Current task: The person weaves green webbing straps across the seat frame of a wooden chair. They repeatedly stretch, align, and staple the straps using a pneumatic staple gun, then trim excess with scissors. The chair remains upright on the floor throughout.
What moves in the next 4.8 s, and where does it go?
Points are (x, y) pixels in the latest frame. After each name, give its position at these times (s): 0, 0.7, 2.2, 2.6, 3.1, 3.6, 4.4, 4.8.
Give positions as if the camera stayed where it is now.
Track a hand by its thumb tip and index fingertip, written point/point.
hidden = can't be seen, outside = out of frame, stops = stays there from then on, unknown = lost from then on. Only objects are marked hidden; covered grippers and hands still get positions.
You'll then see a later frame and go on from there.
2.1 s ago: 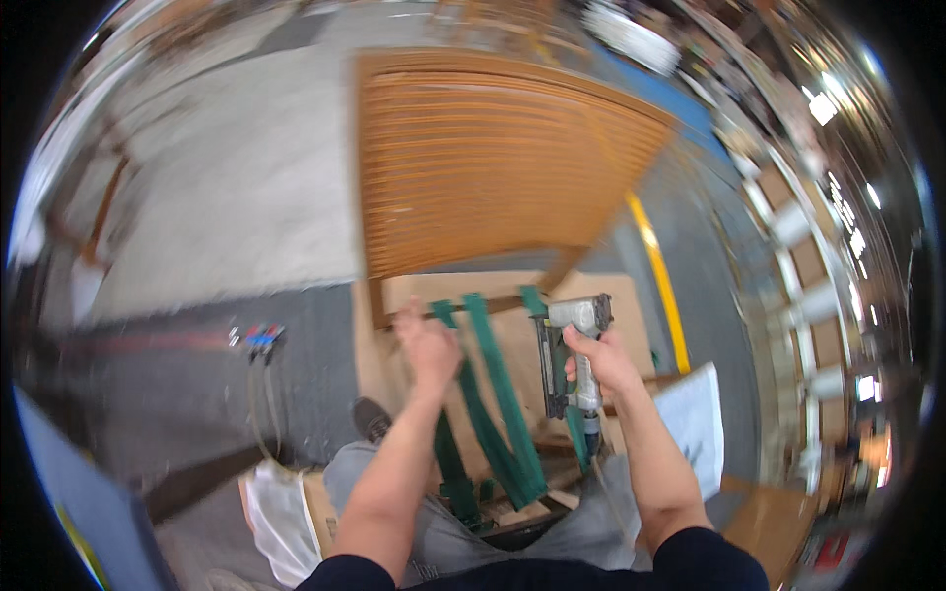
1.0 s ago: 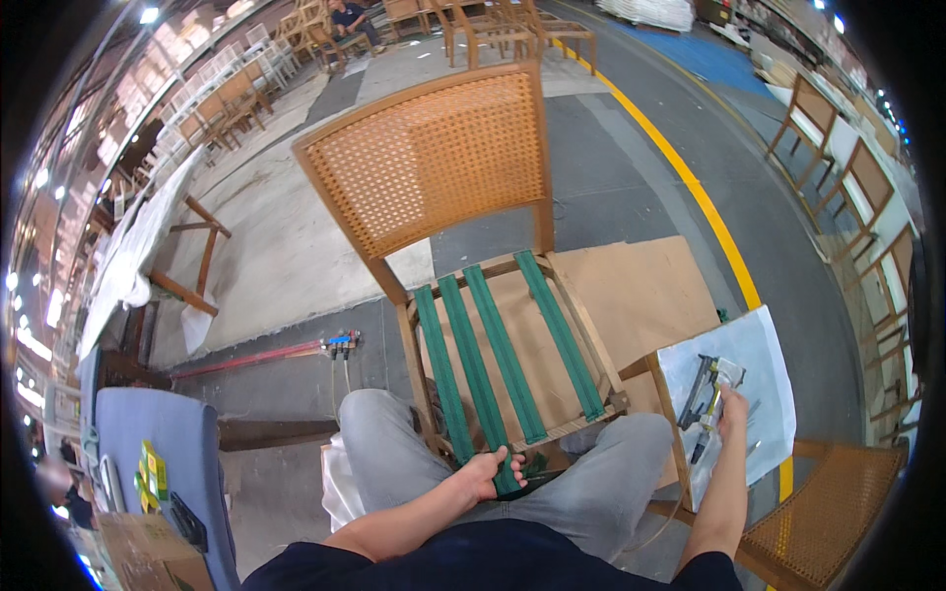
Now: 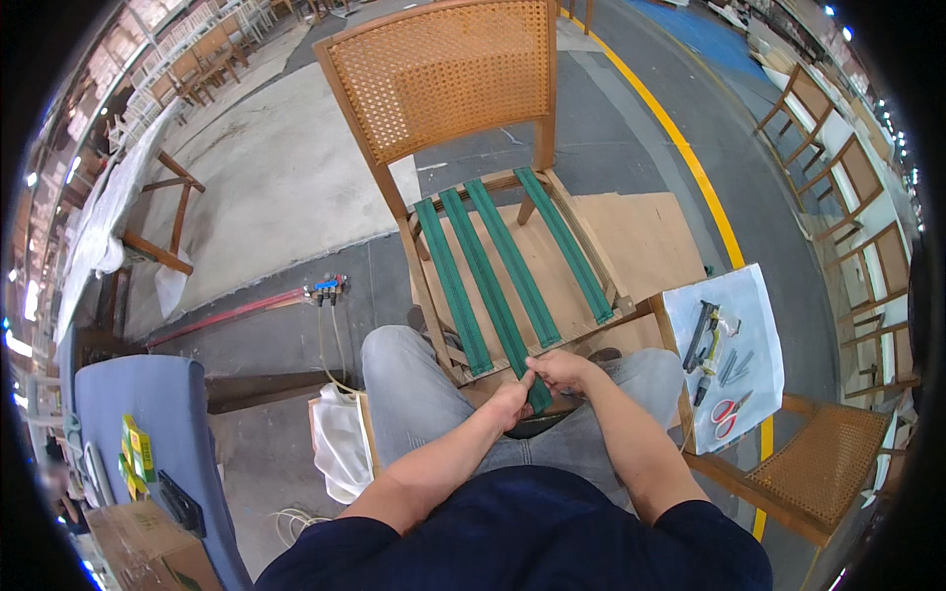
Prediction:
green webbing strap: (489, 288) (468, 285) (470, 281) (473, 272) (467, 284) (454, 305) (469, 289) (469, 275)
left hand: (535, 367)/(549, 378) (504, 374)/(481, 357) (512, 367)/(486, 357) (518, 356)/(496, 346) (509, 379)/(501, 384) (496, 399)/(500, 400) (498, 340)/(511, 345) (504, 332)/(512, 337)
right hand: (523, 364)/(527, 380) (507, 381)/(516, 384) (524, 355)/(501, 360) (522, 326)/(506, 324) (513, 323)/(498, 324) (513, 340)/(500, 344) (529, 375)/(531, 387) (715, 340)/(726, 348)

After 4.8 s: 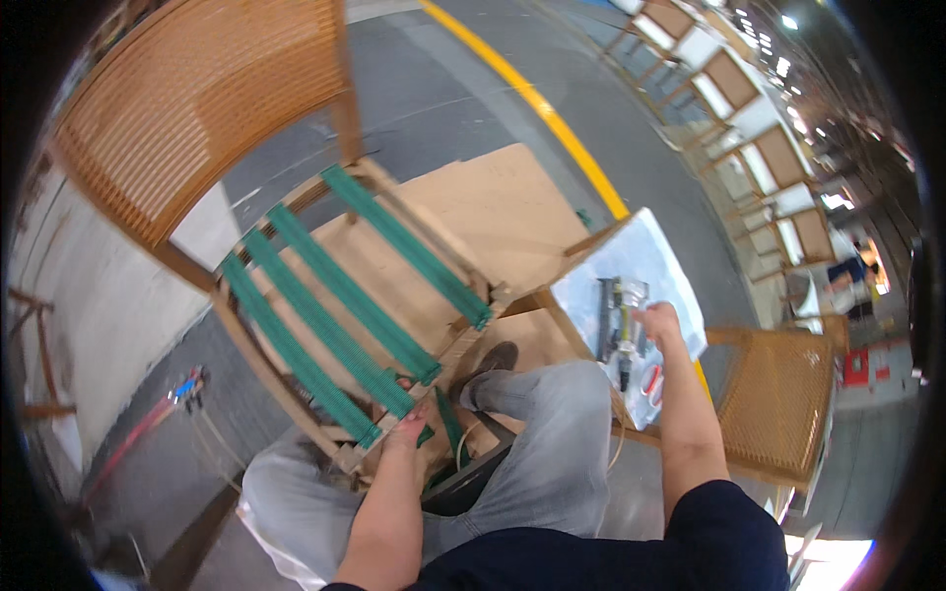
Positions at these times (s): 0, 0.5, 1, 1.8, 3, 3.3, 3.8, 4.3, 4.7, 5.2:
pneumatic staple gun: (621, 319) (651, 317) (462, 412) (455, 417) (485, 402) (467, 405) (462, 409) (444, 422) (608, 338) (612, 314)
green webbing strap: (325, 325) (343, 317) (353, 302) (354, 296) (324, 308) (326, 297) (330, 297) (327, 296) (322, 303) (301, 317)
left hand: (388, 377)/(399, 381) (401, 380)/(403, 387) (396, 372)/(410, 370) (401, 373)/(410, 373) (390, 394)/(407, 400) (365, 358)/(384, 365) (367, 357)/(388, 367) (368, 357)/(388, 364) (389, 383)/(393, 378) (367, 406)/(373, 398)
right hand: (631, 310)/(644, 313) (636, 307)/(642, 292) (438, 420)/(449, 412) (434, 429)/(441, 418) (454, 400)/(461, 395) (438, 407)/(446, 403) (430, 412)/(441, 409) (418, 428)/(433, 422) (590, 307)/(591, 305) (619, 277)/(605, 288)

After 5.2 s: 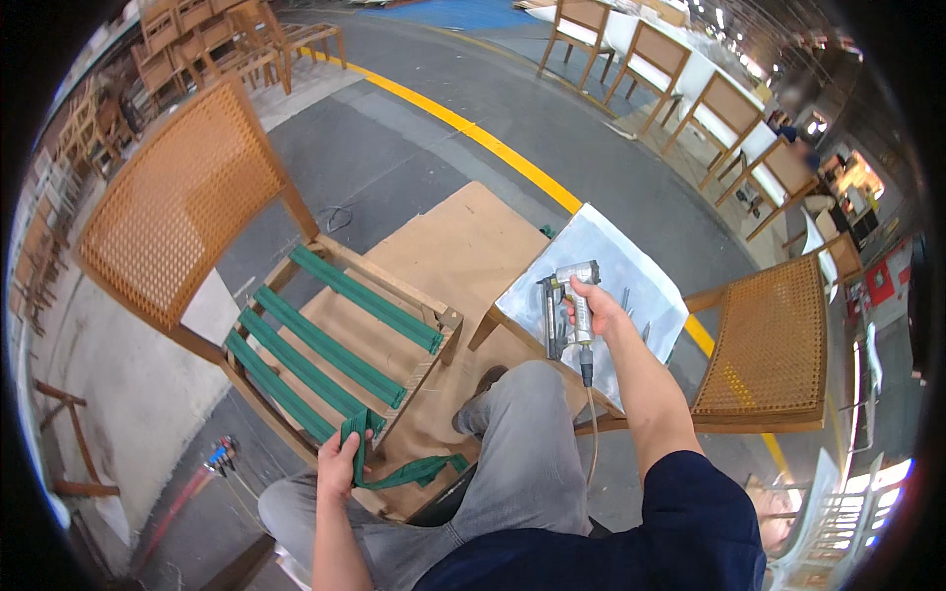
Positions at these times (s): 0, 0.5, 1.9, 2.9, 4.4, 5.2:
red-handled scissors: (640, 358) (640, 358) (417, 402) (632, 329) (642, 338) (642, 338)
green webbing strap: hidden hidden hidden (412, 456) (397, 430) (391, 365)
left hand: (359, 430)/(367, 425) (357, 424)/(367, 417) (344, 431)/(356, 423) (404, 466)/(402, 459) (389, 429)/(388, 427) (359, 368)/(346, 355)
right hand: (570, 270)/(563, 285) (619, 320)/(628, 314) (428, 407)/(411, 400) (627, 334)/(639, 319) (403, 419)/(397, 409) (345, 302)/(344, 302)

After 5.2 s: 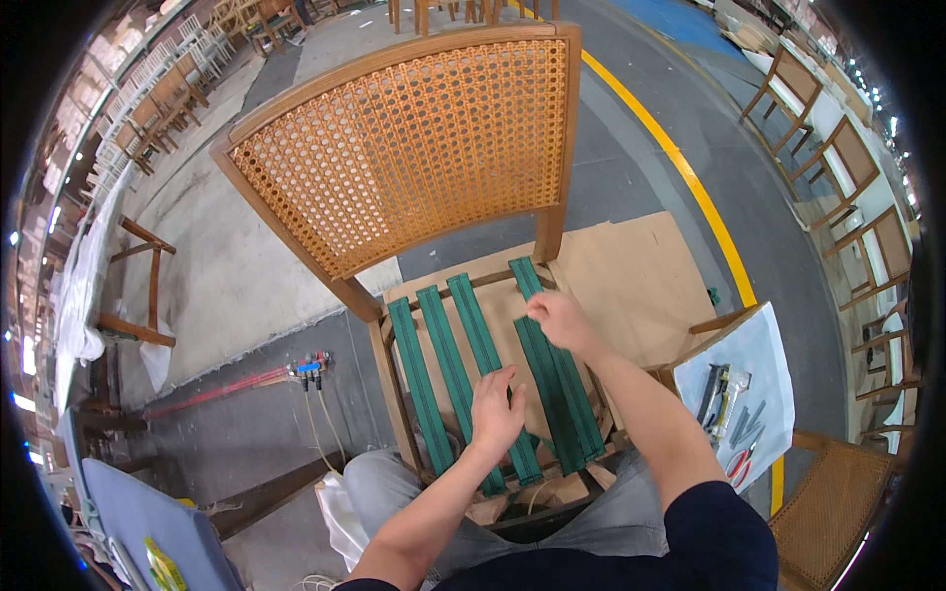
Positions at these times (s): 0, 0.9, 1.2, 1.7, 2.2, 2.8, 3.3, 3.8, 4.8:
pneumatic staple gun: (724, 402) (724, 402) (724, 402) (723, 405) (586, 305) (516, 293) (510, 293) (502, 296) (562, 304)
green webbing strap: (550, 392) (515, 372) (537, 376) (527, 377) stops
left hand: (522, 386)/(513, 366) (494, 306)/(483, 276) (490, 305)/(481, 272) (497, 303)/(485, 271) (502, 305)/(491, 273) (504, 308)/(492, 274) (502, 307)/(484, 292) stops
right hand: (531, 311)/(528, 309) (558, 284)/(553, 284) (719, 401)/(722, 398) (729, 397)/(739, 384) (572, 285)/(577, 285) (496, 272)/(505, 276) (492, 275)/(500, 277) (486, 279)/(495, 281) (556, 281)/(565, 286)

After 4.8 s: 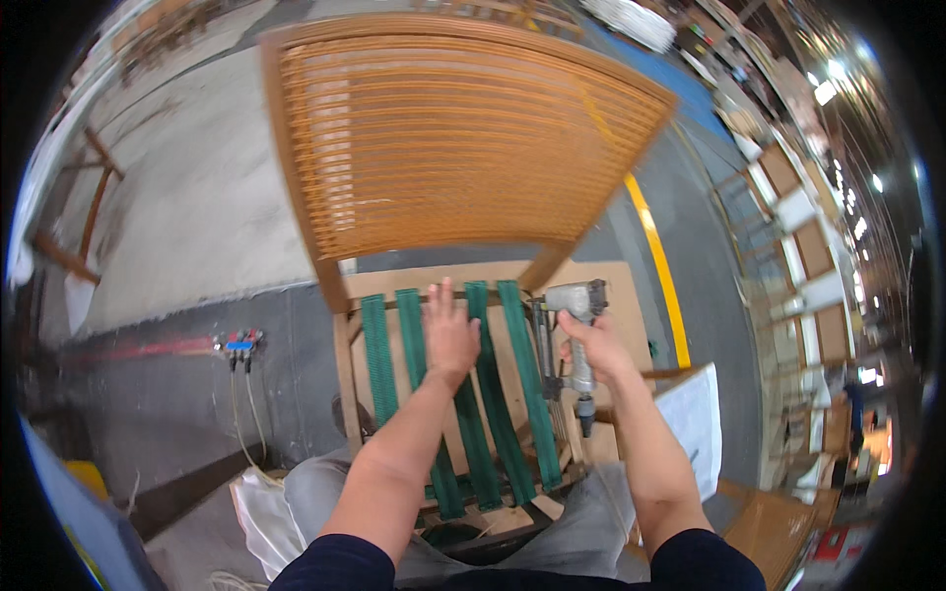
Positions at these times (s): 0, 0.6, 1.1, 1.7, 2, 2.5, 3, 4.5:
pneumatic staple gun: (573, 337) (660, 439) (662, 448) stops
green webbing strap: (498, 399) (509, 401) (484, 407) (492, 386) (472, 377) (483, 359) (478, 355) (437, 385)
left hand: (471, 320)/(456, 308) (477, 314)/(496, 322) (503, 495)/(512, 498) (506, 476)/(515, 483) (504, 500)/(497, 499) (514, 465)/(519, 424) (511, 465)/(517, 426) (462, 467)/(468, 470)
right hand: (554, 310)/(556, 315) (682, 409)/(669, 420) (683, 430)/(680, 425) (513, 464)/(508, 470) (483, 470)/(488, 475) (491, 466)/(501, 458) (513, 442)/(485, 452) (488, 432)/(477, 436)

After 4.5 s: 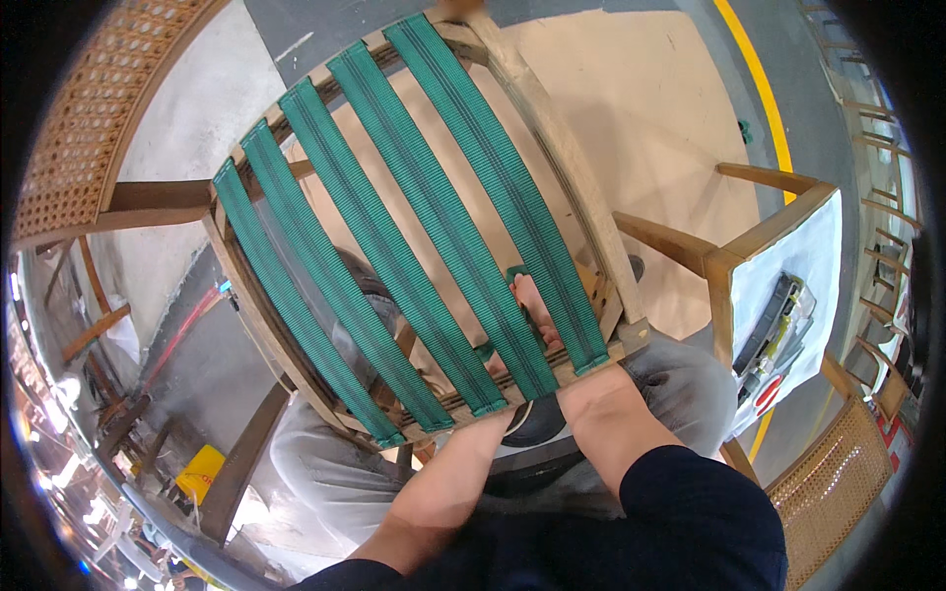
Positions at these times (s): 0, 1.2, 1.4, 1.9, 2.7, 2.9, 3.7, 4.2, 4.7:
pneumatic staple gun: (778, 328) (786, 350) (804, 429) (595, 450) (575, 463) (575, 458) (623, 484) (596, 449) (581, 450)
green webbing strap: (448, 225) (472, 200) (475, 199) (492, 187) (488, 190) (489, 189) (447, 253) (451, 218) (446, 211)
left hand: (501, 336)/(509, 338) (516, 281)/(523, 283) (522, 282)/(532, 284) (536, 292)/(551, 295) (525, 290)/(540, 297) (520, 292)/(537, 298) (559, 410)/(566, 402) (515, 327)/(537, 337) (519, 328)/(538, 339)
right hand: (530, 281)/(515, 287) (784, 329)/(791, 317) (797, 376)/(803, 367) (575, 425)/(589, 402) (558, 428)/(573, 426) (561, 425)/(572, 420) (600, 441)/(608, 430) (570, 414)/(581, 397) (559, 417)/(572, 398)

